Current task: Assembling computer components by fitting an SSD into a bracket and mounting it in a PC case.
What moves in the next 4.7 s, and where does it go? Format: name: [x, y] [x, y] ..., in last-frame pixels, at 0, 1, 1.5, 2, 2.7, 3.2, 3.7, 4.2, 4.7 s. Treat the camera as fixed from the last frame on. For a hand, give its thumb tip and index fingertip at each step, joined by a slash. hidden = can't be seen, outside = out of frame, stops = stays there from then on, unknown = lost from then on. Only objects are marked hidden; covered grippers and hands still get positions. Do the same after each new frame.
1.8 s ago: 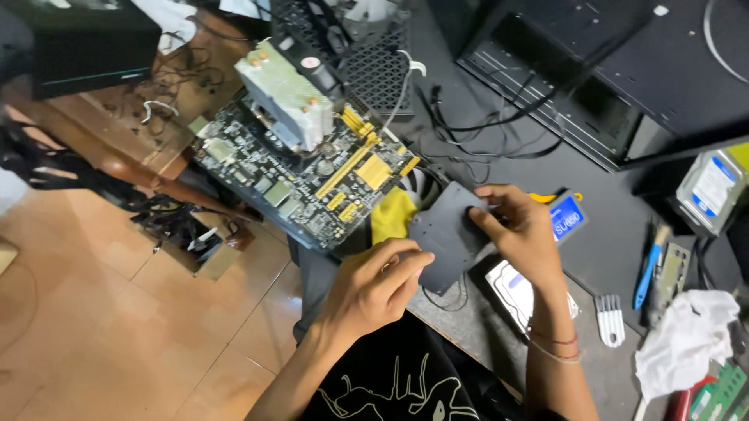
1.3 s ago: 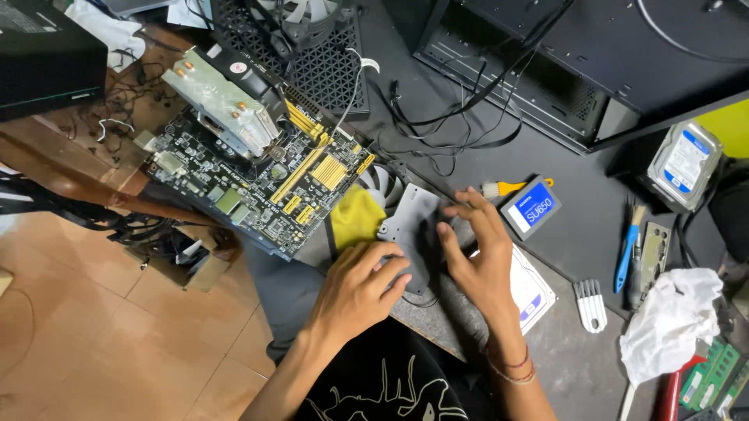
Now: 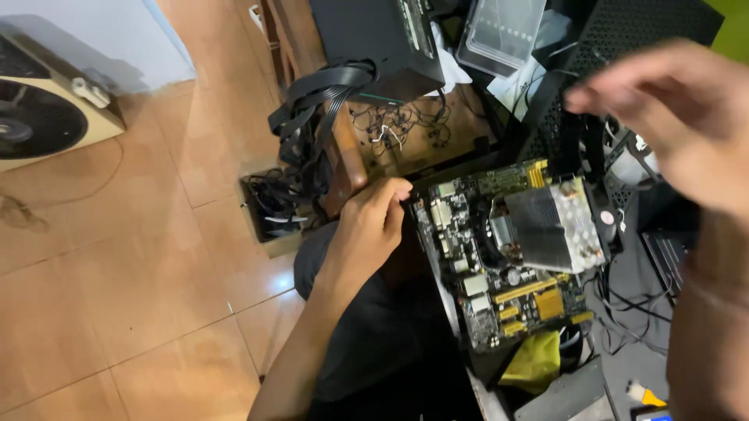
small black screw: hidden hidden hidden hidden hidden hidden [467, 95] [468, 104] [454, 118]
left hand: [393, 202]/[407, 194] [389, 204]/[400, 197] [402, 196]/[411, 190] [437, 147]/[453, 131] [432, 133]/[437, 133] [431, 131]/[439, 129] [463, 103]/[465, 105] [453, 112]/[460, 112] [441, 132]/[442, 140]
right hand: [608, 93]/[589, 93] [441, 128]/[434, 125] [472, 128]/[457, 120] [463, 139]/[451, 135] [462, 132]/[456, 128] [463, 131]/[455, 125] [476, 106]/[467, 111] [475, 108]/[465, 108] [458, 126]/[453, 129]

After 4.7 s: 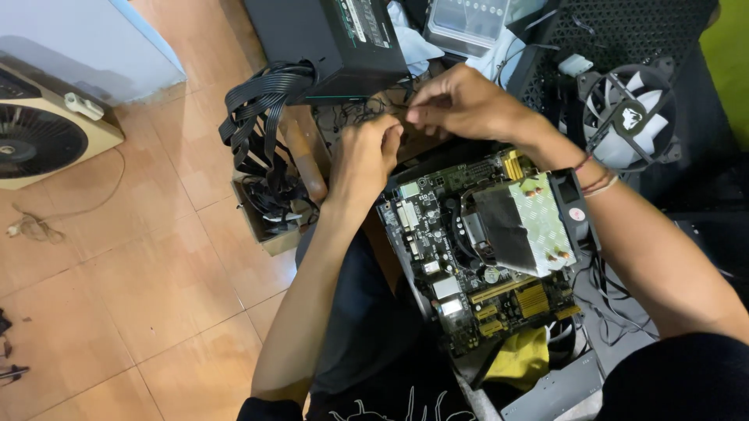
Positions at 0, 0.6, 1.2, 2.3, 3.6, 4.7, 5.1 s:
black metal SSD bracket plate: [556, 392] [556, 392] hidden outside outside outside outside
small black screw: [408, 113] [691, 287] hidden outside hidden hidden hidden
left hand: [397, 129]/[400, 137] [667, 382]/[657, 350] outside outside outside outside outside
right hand: [413, 122]/[409, 125] [697, 309]/[665, 266] outside outside outside outside outside

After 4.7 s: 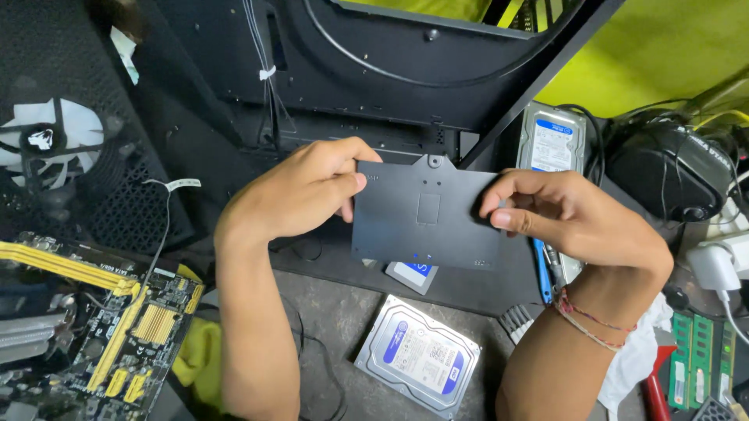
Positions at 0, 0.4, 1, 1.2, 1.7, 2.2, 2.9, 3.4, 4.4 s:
black metal SSD bracket plate: [427, 213] [433, 206] [420, 145] [418, 107] [427, 97] [419, 97] [420, 93] [435, 82] [436, 80]
left hand: [359, 176]/[380, 166] [366, 173]/[383, 172] [360, 121]/[366, 123] [346, 95]/[354, 87] [361, 80]/[359, 61] [353, 78]/[350, 64] [351, 73]/[348, 55] [373, 79]/[370, 44] [396, 83]/[406, 58]
right hand: [497, 219]/[483, 218] [494, 208]/[481, 208] [494, 155]/[492, 154] [483, 123]/[485, 123] [490, 110]/[492, 109] [480, 111]/[480, 110] [490, 126]/[490, 127] [482, 129]/[479, 127] [471, 136]/[461, 137]

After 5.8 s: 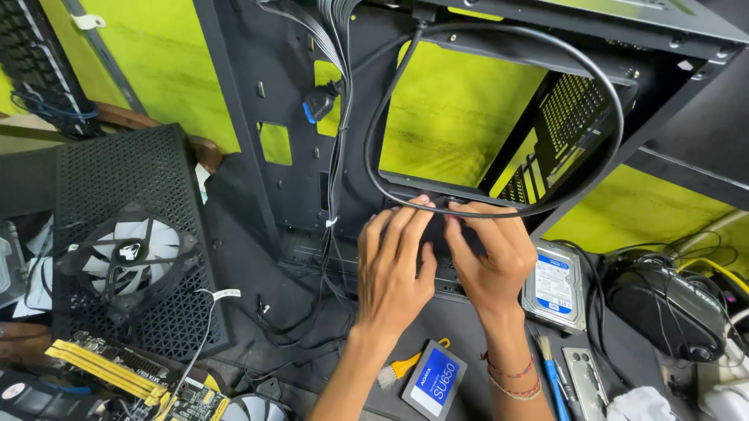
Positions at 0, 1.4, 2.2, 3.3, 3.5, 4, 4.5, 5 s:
left hand: [427, 240]/[433, 206] [427, 238]/[422, 207] [427, 240]/[425, 211] [422, 243]/[428, 210] [422, 242]/[426, 208] [423, 239]/[429, 216] [419, 238]/[425, 237] [415, 241]/[416, 237]
right hand: [455, 208]/[449, 207] [450, 205]/[452, 205] [447, 198]/[451, 213] [440, 215]/[457, 231] [441, 216]/[455, 213] [452, 214]/[454, 222] [445, 206]/[445, 232] [443, 208]/[450, 215]

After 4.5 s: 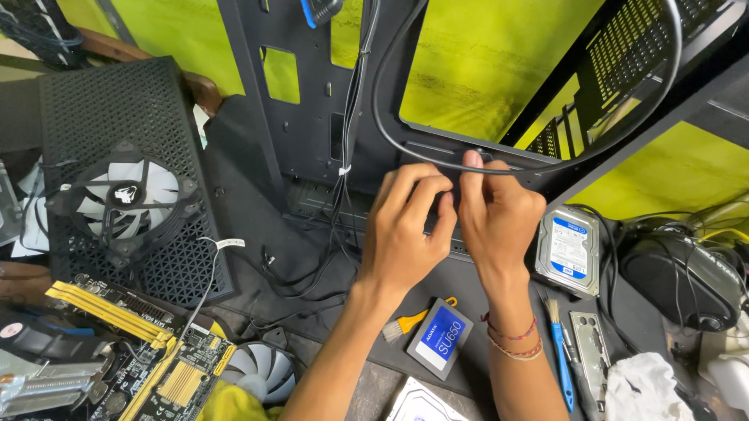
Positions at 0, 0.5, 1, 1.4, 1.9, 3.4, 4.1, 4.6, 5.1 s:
left hand: [443, 191]/[450, 189] [437, 195]/[440, 190] [427, 188]/[424, 187] [428, 189]/[426, 186] [418, 194]/[402, 189] [428, 203]/[442, 150] [430, 202]/[435, 149] [446, 206]/[427, 184] [447, 208]/[425, 187]
right hand: [473, 157]/[470, 186] [471, 159]/[479, 166] [472, 159]/[487, 161] [473, 159]/[485, 162] [478, 156]/[483, 159] [472, 161]/[480, 169] [493, 177]/[499, 169] [478, 162]/[481, 159] [479, 158]/[483, 157]

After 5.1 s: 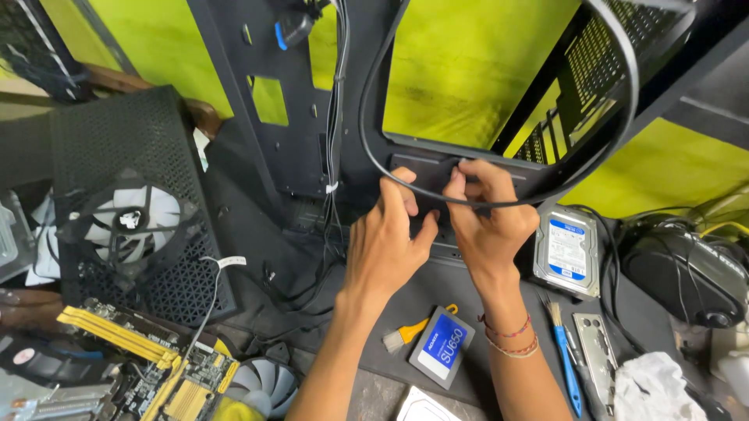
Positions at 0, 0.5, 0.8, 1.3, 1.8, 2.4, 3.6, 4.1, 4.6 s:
left hand: [434, 216]/[411, 197] [434, 216]/[411, 195] [437, 216]/[415, 201] [432, 220]/[414, 181] [436, 218]/[414, 203] [435, 219]/[413, 204] [425, 205]/[414, 187] [436, 229]/[422, 214] [509, 394]/[512, 366]
right hand: [460, 166]/[463, 165] [463, 168]/[465, 170] [464, 167]/[466, 166] [463, 169]/[460, 168] [460, 166]/[464, 165] [461, 170]/[463, 165] [481, 228]/[477, 240] [481, 235]/[471, 238] [535, 406]/[525, 396]

